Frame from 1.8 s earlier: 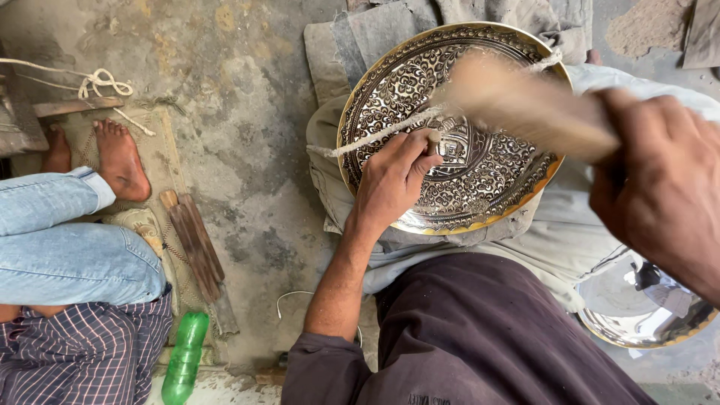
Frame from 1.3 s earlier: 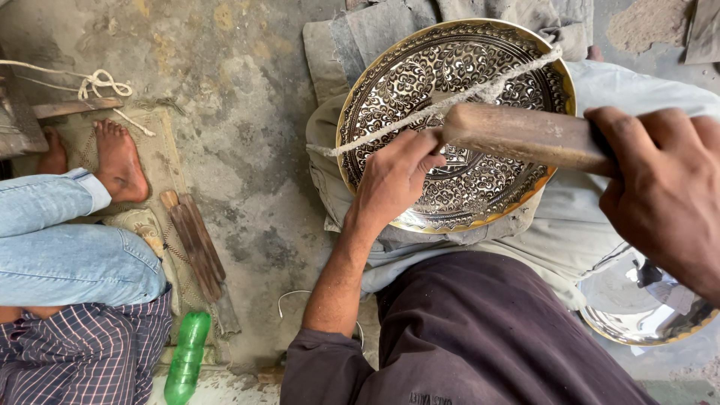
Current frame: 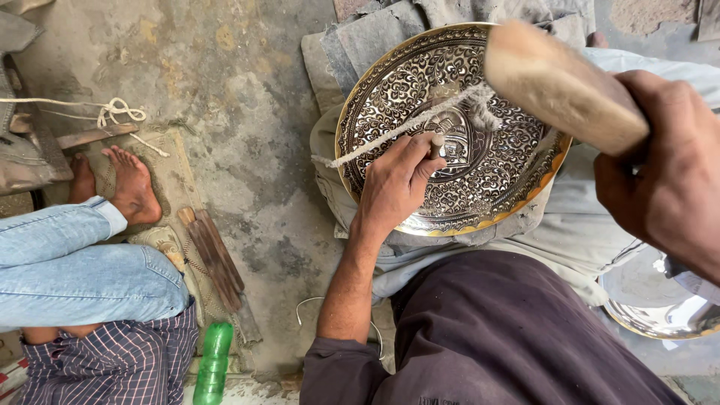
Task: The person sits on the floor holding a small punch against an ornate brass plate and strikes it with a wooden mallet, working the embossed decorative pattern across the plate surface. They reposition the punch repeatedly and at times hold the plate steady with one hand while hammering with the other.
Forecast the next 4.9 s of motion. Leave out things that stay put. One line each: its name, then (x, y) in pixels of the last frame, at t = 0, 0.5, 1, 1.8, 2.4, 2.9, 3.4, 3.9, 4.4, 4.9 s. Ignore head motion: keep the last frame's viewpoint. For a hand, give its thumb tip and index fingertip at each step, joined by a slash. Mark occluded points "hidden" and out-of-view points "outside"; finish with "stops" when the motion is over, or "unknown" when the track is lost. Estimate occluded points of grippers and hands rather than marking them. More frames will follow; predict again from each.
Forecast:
wooden mallet: (574, 92) (569, 98) (563, 109) (463, 152) (525, 106) (575, 194) (574, 197) (531, 158) (473, 155) (466, 150)
small metal punch: (436, 145) (435, 148) (389, 157) (409, 154) (424, 151) (492, 167) (498, 171) (405, 160) hidden hidden
left hand: (442, 159)/(436, 138) (443, 160)/(439, 138) (422, 158)/(413, 162) (419, 169)/(414, 167) (443, 161)/(431, 157) (457, 166)/(489, 159) (466, 165)/(495, 163) (432, 164)/(422, 156) (424, 176)/(417, 178) (424, 178)/(419, 174)
right hand: (622, 147)/(598, 88) (618, 150)/(605, 93) (637, 132)/(626, 89) (519, 136)/(486, 88) (618, 145)/(582, 96) (608, 212)/(623, 174) (601, 219)/(623, 195) (615, 173)/(595, 120) (573, 155)/(519, 91) (562, 161)/(513, 88)

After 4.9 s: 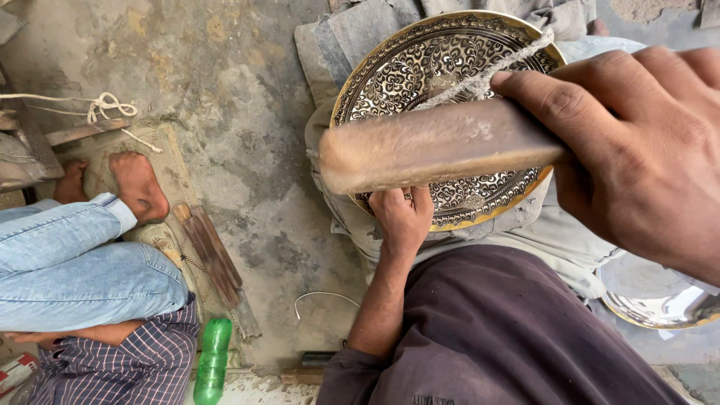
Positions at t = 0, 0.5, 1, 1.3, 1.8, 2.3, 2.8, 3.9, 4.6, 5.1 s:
wooden mallet: (461, 143) (486, 142) (485, 149) (466, 165) (494, 155) (508, 155) (494, 154) (479, 150) (488, 146) (485, 153)
right hand: (559, 154)/(509, 78) (563, 135)/(503, 86) (568, 157)/(508, 96) (565, 162)/(513, 100) (574, 168)/(528, 113) (619, 150)/(558, 101) (570, 159)/(529, 109) (572, 141)/(532, 89) (588, 146)/(543, 97) (576, 148)/(538, 96)

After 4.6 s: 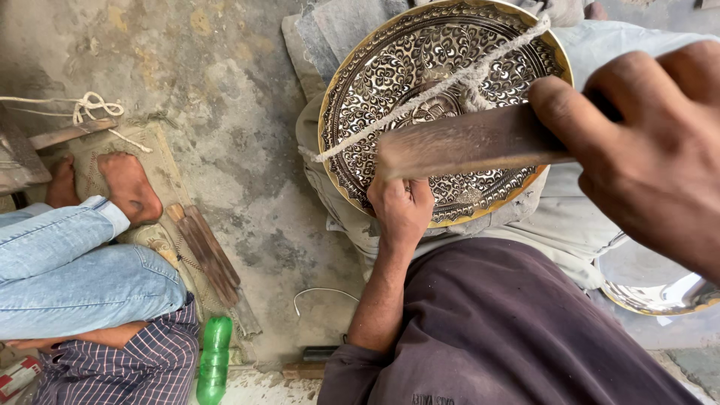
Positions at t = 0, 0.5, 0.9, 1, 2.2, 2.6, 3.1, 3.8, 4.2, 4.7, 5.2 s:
wooden mallet: (484, 141) (481, 148) (486, 140) (471, 155) (663, 153) (607, 143) (482, 151) (496, 129) (623, 91) (583, 191) (619, 155)
small metal punch: hidden hidden hidden hidden (491, 132) (497, 141) hidden hidden (487, 134) (518, 161) (457, 133)
left hand: (420, 159)/(417, 151) (423, 165)/(416, 157) (418, 170)/(420, 168) (420, 171)/(422, 172) (482, 154)/(492, 122) (475, 152)/(494, 135) (434, 162)/(428, 158) (442, 160)/(434, 148) (474, 148)/(488, 127) (485, 156)/(512, 153) (461, 153)/(454, 124)
right hand: (587, 138)/(540, 88) (575, 140)/(535, 87) (584, 146)/(537, 89) (576, 144)/(537, 86) (646, 190)/(683, 164) (634, 167)/(651, 132) (599, 149)/(565, 91) (597, 135)/(575, 85) (643, 149)/(656, 120) (583, 212)/(622, 198) (597, 194)/(639, 168)

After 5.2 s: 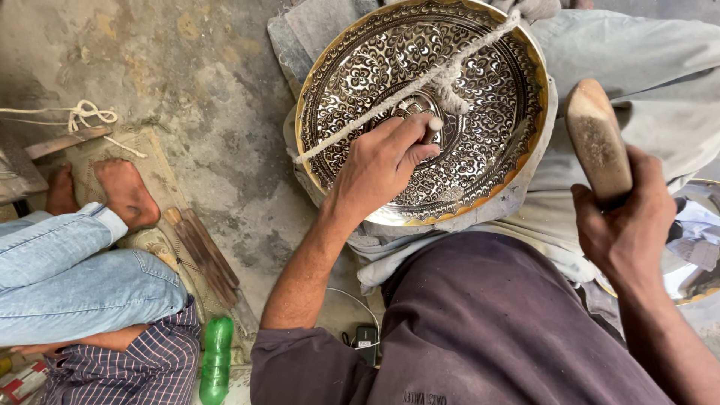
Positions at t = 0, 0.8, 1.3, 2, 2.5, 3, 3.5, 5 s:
wooden mallet: (600, 146) (565, 146) (625, 97) (645, 104) (544, 143) (662, 92) (610, 110) (611, 96)
small metal punch: (433, 129) (463, 138) (439, 136) (444, 134) (450, 140) (436, 134) (456, 134) (418, 133)
left hand: (438, 150)/(430, 120) (437, 148)/(454, 136) (440, 155)/(440, 127) (441, 154)/(443, 127) (445, 154)/(450, 129) (440, 153)/(438, 124) (446, 153)/(454, 128) (425, 148)/(417, 122)
right hand: (580, 186)/(619, 158) (592, 172)/(600, 138) (589, 151)/(610, 115) (591, 158)/(625, 120) (599, 165)/(607, 122) (584, 153)/(620, 110) (592, 156)/(609, 117) (612, 138)/(641, 102)

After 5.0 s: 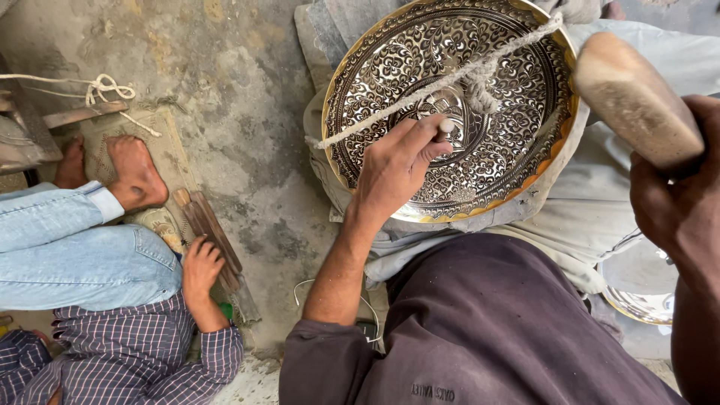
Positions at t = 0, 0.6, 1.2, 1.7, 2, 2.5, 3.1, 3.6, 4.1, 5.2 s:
wooden mallet: (644, 107) (540, 88) (403, 149) (560, 117) (607, 142) (708, 156) (528, 47) (366, 99) (364, 84) (359, 52)
small metal punch: (444, 129) (431, 127) (445, 130) (458, 132) (452, 127) (362, 145) (363, 134) stops
left hand: (450, 145)/(445, 118) (443, 143)/(434, 120) (417, 164)/(410, 161) (449, 138)/(464, 124) (430, 139)/(441, 124) (387, 147)/(371, 135) (386, 132)/(371, 125) (387, 132)/(378, 132) (387, 132)/(378, 130) (387, 135)/(379, 136)
right hand: (641, 149)/(675, 114) (609, 121)/(585, 77) (513, 135)/(477, 71) (635, 130)/(637, 96) (642, 176)/(659, 150) (659, 192)/(668, 181) (567, 91)/(571, 41) (425, 60)/(380, 23) (447, 59)/(396, 14) (428, 51)/(375, 1)

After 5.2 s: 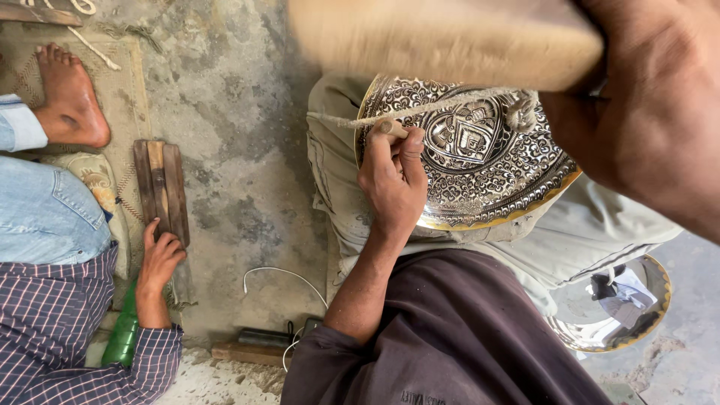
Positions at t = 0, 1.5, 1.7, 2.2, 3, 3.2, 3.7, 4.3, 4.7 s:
wooden mallet: (461, 39) (478, 109) (513, 114) (541, 114) (618, 92) (560, 105) (575, 93) (545, 123) (636, 137)
small metal punch: (393, 129) hidden hidden hidden (444, 128) (440, 129) (449, 131) (445, 133) (376, 139)
left hand: (417, 134)/(406, 134) (419, 140)/(409, 133) (423, 141)/(410, 129) (445, 136)/(434, 115) (448, 139)/(446, 118) (447, 140)/(443, 120) (452, 143)/(450, 117) (452, 144)/(453, 115) (405, 149)/(396, 146)
right hand: (533, 60)/outside (571, 115)/(569, 86) (612, 122)/(592, 84) (635, 125)/(605, 72) (627, 133)/(621, 82) (628, 134)/(625, 83) (624, 132)/(625, 83) (617, 142)/(626, 95) (612, 201)/(638, 172)

